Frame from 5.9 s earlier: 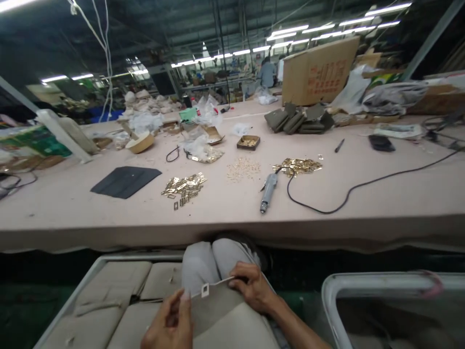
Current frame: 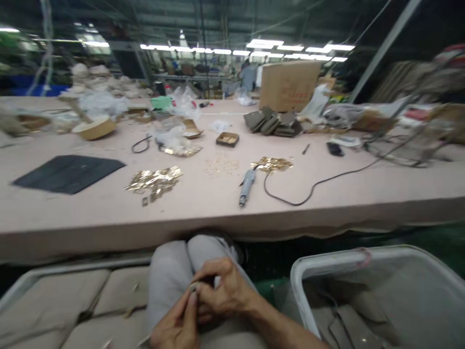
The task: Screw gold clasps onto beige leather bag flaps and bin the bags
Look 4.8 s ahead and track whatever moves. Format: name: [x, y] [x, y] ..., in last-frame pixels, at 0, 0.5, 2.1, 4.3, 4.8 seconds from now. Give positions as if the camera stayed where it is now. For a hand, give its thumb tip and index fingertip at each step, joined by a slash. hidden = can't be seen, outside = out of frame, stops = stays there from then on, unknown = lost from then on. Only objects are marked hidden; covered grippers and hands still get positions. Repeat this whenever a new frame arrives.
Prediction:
beige leather bag: [222, 337] outside outside [188, 317] outside
gold clasp plate: [194, 288] [190, 286] [181, 291] [171, 300] [176, 284]
gold rectangular clasp frame: hidden hidden hidden [153, 190] [171, 243]
left hand: [202, 294]/[200, 286] [197, 288]/[203, 280] [186, 292]/[197, 287] [166, 301]/[188, 295] [174, 286]/[189, 280]
right hand: [201, 294]/[190, 292] [189, 284]/[191, 291] [182, 288]/[186, 291] [155, 189]/[155, 191] [169, 238]/[175, 234]

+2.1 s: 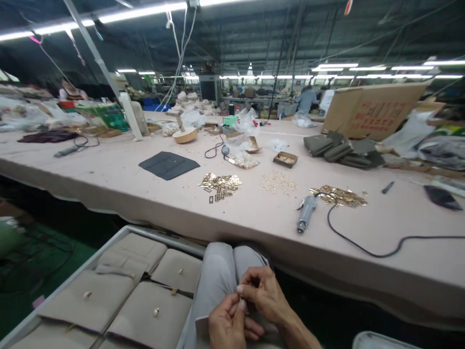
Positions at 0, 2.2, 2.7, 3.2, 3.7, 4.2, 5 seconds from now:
beige leather bag: [205, 332] [246, 324] outside outside outside stops
gold clasp plate: [239, 294] [231, 297] [235, 284] hidden hidden hidden hidden
gold rectangular clasp frame: hidden [223, 192] [241, 244] [238, 287] [238, 290] stops
left hand: [248, 297]/[250, 298] [232, 296]/[243, 301] [236, 285]/[244, 287] [240, 289]/[245, 279] [241, 292]/[245, 280] [241, 293]/[243, 280] [241, 297]/[242, 281]
right hand: [240, 291]/[242, 296] [226, 192]/[224, 193] [242, 240]/[243, 237] [237, 277]/[238, 278] [236, 280]/[237, 280] [239, 283]/[234, 285] [240, 286]/[234, 284]

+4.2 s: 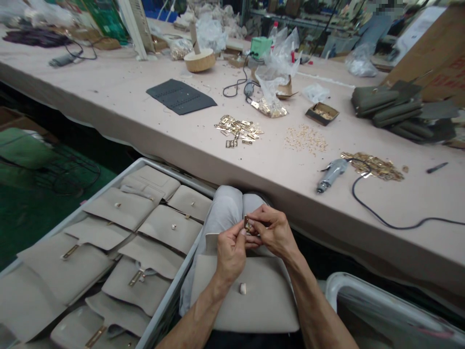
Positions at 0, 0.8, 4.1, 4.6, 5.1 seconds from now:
gray electric screwdriver: [332, 174] [332, 174] [336, 148] [335, 149] hidden
right hand: [250, 219]/[245, 220] [250, 222]/[245, 219] [341, 132]/[340, 141] [341, 132]/[338, 141] unknown

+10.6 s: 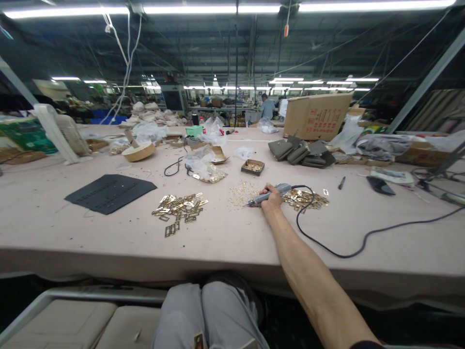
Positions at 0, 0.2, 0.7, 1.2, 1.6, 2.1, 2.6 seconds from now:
gold rectangular clasp frame: hidden hidden hidden [198, 348] outside outside outside
gray electric screwdriver: [270, 195] [271, 195] [271, 195] [275, 196] [255, 280] outside outside
right hand: [269, 180]/[272, 188] [269, 180]/[272, 188] [269, 180]/[272, 188] [273, 181]/[277, 186] [245, 265]/[255, 265] outside/[217, 348] outside

